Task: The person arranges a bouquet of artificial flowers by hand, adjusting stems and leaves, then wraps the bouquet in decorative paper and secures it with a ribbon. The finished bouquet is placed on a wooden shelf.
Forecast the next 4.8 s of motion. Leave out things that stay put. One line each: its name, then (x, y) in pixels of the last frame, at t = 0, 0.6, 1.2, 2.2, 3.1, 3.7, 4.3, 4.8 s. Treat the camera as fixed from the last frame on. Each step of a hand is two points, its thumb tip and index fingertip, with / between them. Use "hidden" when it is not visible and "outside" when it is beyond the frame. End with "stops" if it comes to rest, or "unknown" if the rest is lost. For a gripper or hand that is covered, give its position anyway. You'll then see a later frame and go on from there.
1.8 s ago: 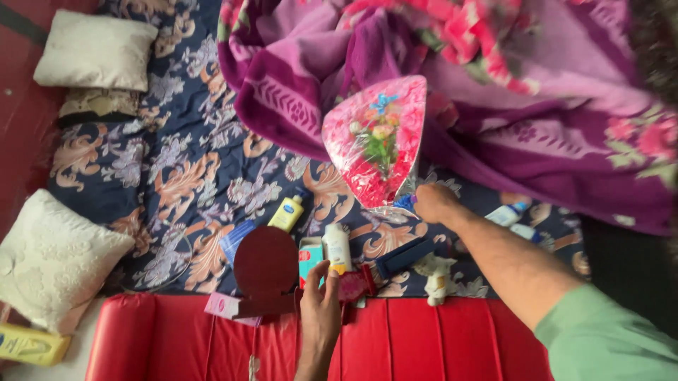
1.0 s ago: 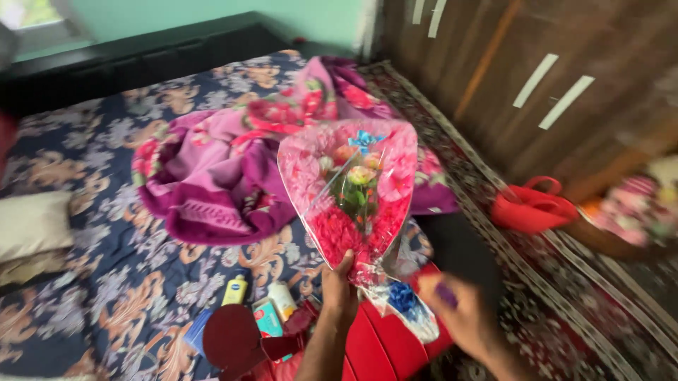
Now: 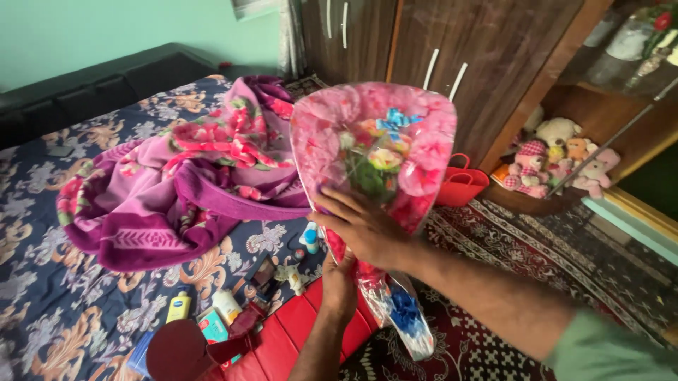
pink wrapped flower bouquet: (373, 185) (366, 185) (367, 183) (388, 167) (350, 190) (345, 172) (408, 176) (408, 161)
small purple cloth: (319, 193) (376, 197) (447, 203) (422, 253) (347, 144) hidden hidden hidden
left hand: (351, 245)/(351, 227) (346, 250)/(346, 232) (346, 246)/(353, 230) (421, 237)/(407, 215) (374, 239)/(381, 231) (379, 214)/(388, 225) (354, 215)/(306, 190) (388, 253)/(404, 244)
right hand: (343, 232)/(319, 216) (380, 222)/(364, 213) (443, 213)/(439, 188) (396, 247)/(421, 221) (364, 161)/(347, 139) (378, 258)/(381, 204) (452, 223)/(446, 220) (433, 217)/(438, 225)

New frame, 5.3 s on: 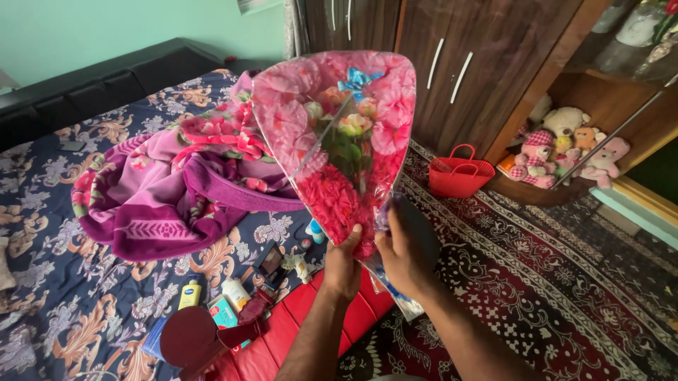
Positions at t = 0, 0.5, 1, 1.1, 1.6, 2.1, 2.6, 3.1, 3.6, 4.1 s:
pink wrapped flower bouquet: (344, 153) (350, 151) (346, 134) (331, 129) (361, 132) (388, 119) (368, 128) (365, 144) (385, 158) (390, 175)
small purple cloth: (385, 216) (389, 226) (468, 197) (442, 224) (410, 227) (401, 239) (412, 235) (365, 234) (352, 169) (337, 97)
left hand: (356, 226)/(359, 214) (358, 226)/(359, 211) (351, 211)/(357, 201) (345, 206)/(354, 198) (343, 227)/(364, 220) (368, 232)/(378, 209) (360, 213)/(362, 196) (357, 228)/(360, 213) (369, 249)/(360, 231) (369, 257)/(364, 238)
right hand: (379, 229)/(391, 195) (397, 224)/(388, 213) (461, 191)/(468, 186) (428, 227)/(431, 208) (392, 229)/(402, 192) (405, 211)/(393, 198) (416, 202)/(420, 192) (376, 244)/(362, 226) (323, 161)/(310, 162) (338, 112)/(331, 107)

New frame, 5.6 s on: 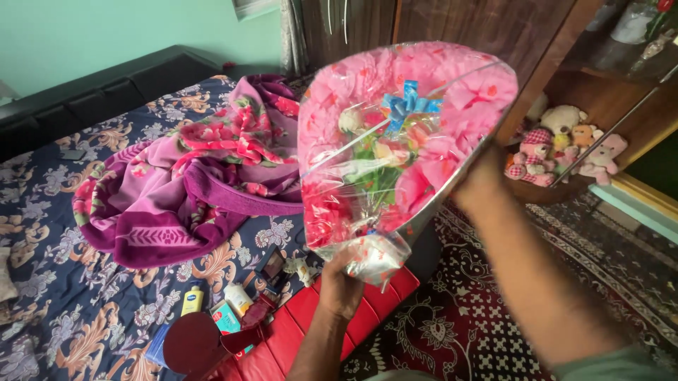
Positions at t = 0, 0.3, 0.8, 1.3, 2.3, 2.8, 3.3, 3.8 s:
pink wrapped flower bouquet: (387, 153) (372, 158) (396, 154) (391, 151) (396, 153) (376, 154) (361, 147) (359, 153)
small purple cloth: hidden hidden hidden (421, 230) (357, 231) (325, 231) (311, 240) (359, 172)
left hand: (349, 250)/(364, 238) (350, 246)/(362, 234) (368, 238)/(355, 219) (400, 255)/(376, 214) (354, 263)/(351, 223) (341, 263)/(342, 224) (330, 252)/(337, 230) (337, 252)/(344, 224)
right hand: (465, 120)/(447, 113) (437, 206)/(415, 205) (404, 225)/(417, 212) (383, 230)/(408, 215) (344, 204)/(323, 196) (348, 242)/(325, 241) (335, 261)/(316, 234) (369, 201)/(363, 170)

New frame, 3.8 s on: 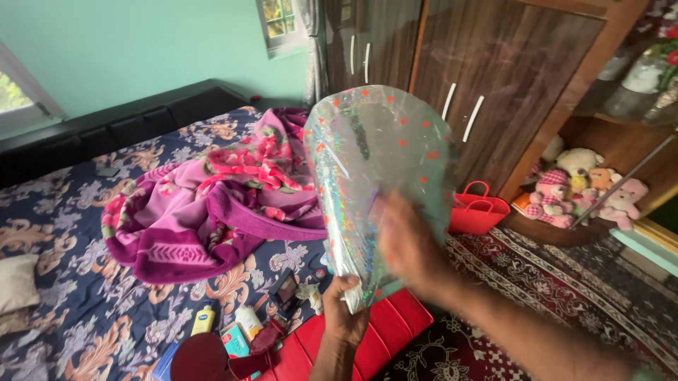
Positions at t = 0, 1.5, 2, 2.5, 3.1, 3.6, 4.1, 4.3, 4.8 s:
pink wrapped flower bouquet: (377, 185) (380, 207) (421, 175) (419, 167) (403, 188) (420, 275) (449, 297) (471, 275) (451, 241)
small purple cloth: (377, 203) hidden hidden (427, 276) (434, 267) (421, 223) (451, 264) (439, 286) (413, 251)
left hand: (353, 281)/(360, 253) (395, 282)/(376, 247) (386, 268)/(347, 247) (379, 250)/(389, 234) (362, 256)/(359, 236) (368, 300)/(376, 272) (400, 338)/(405, 306) (407, 341)/(412, 307) (391, 304)/(397, 268)
right hand: (386, 231)/(381, 201) (384, 261)/(392, 242) (432, 243)/(437, 227) (425, 248)/(419, 243) (417, 261)/(439, 244) (424, 233)/(416, 228) (464, 279)/(449, 270) (451, 296)/(438, 293) (426, 262)/(412, 256)

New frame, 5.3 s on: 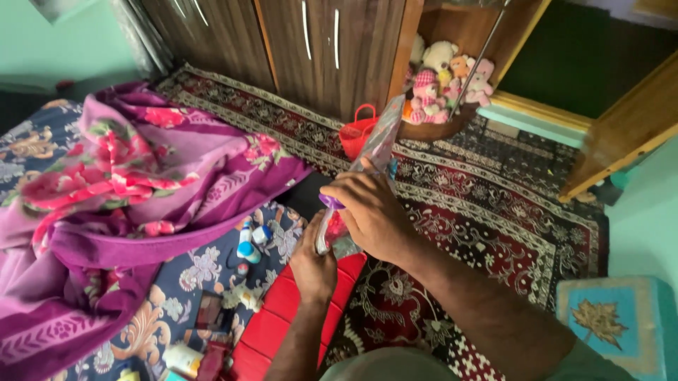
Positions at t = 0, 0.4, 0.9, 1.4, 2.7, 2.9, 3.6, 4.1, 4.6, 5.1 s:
pink wrapped flower bouquet: (367, 164) (363, 179) (360, 202) (370, 208) (338, 145) (316, 146) (383, 112) (567, 119) (655, 103) outside
small purple cloth: (329, 199) (383, 143) (380, 162) (396, 162) (315, 225) (337, 163) hidden hidden hidden hidden
left hand: (326, 243)/(321, 212) (316, 247)/(319, 212) (316, 255)/(326, 221) (318, 264)/(331, 230) (313, 230)/(316, 217) (316, 216)/(319, 205) (372, 189)/(371, 175) (530, 193)/(534, 184) (605, 158)/(602, 156) (653, 103)/(654, 107)
right hand: (339, 203)/(326, 190) (386, 135)/(385, 132) (373, 178)/(366, 173) (394, 168)/(386, 167) (310, 247)/(306, 257) (358, 164)/(343, 163) (429, 194)/(424, 171) (570, 197)/(593, 179) (652, 163)/(648, 158) outside

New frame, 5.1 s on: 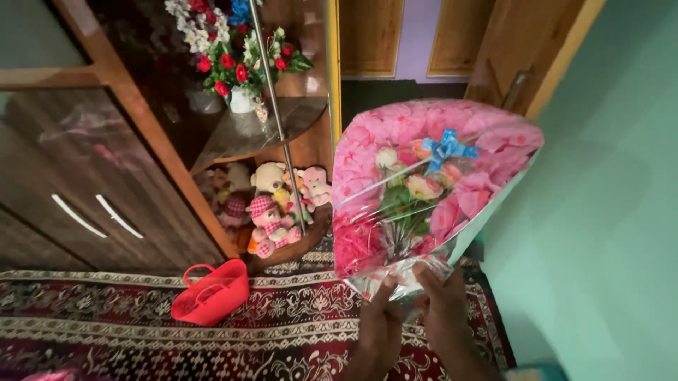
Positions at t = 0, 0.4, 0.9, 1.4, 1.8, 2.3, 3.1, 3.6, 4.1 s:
pink wrapped flower bouquet: (418, 196) (401, 158) (354, 136) (327, 126) (296, 139) (301, 134) (308, 143) (296, 158) (320, 157)
small purple cloth: hidden hidden (384, 186) (342, 124) (326, 136) (305, 152) (322, 62) (322, 118) hidden
left hand: (388, 278)/(400, 268) (394, 237)/(363, 207) (369, 208)/(350, 198) (357, 206)/(325, 192) (332, 218)/(304, 204) (336, 217)/(307, 202) (326, 225)/(312, 211) (326, 231)/(299, 220) (349, 233)/(319, 211)
right hand: (422, 269)/(429, 258) (401, 203)/(412, 203) (359, 196)/(377, 180) (345, 114)/(337, 108) (304, 185)/(285, 185) (299, 187)/(284, 189) (320, 76)/(313, 60) (327, 129)/(319, 101) (294, 140)/(279, 144)

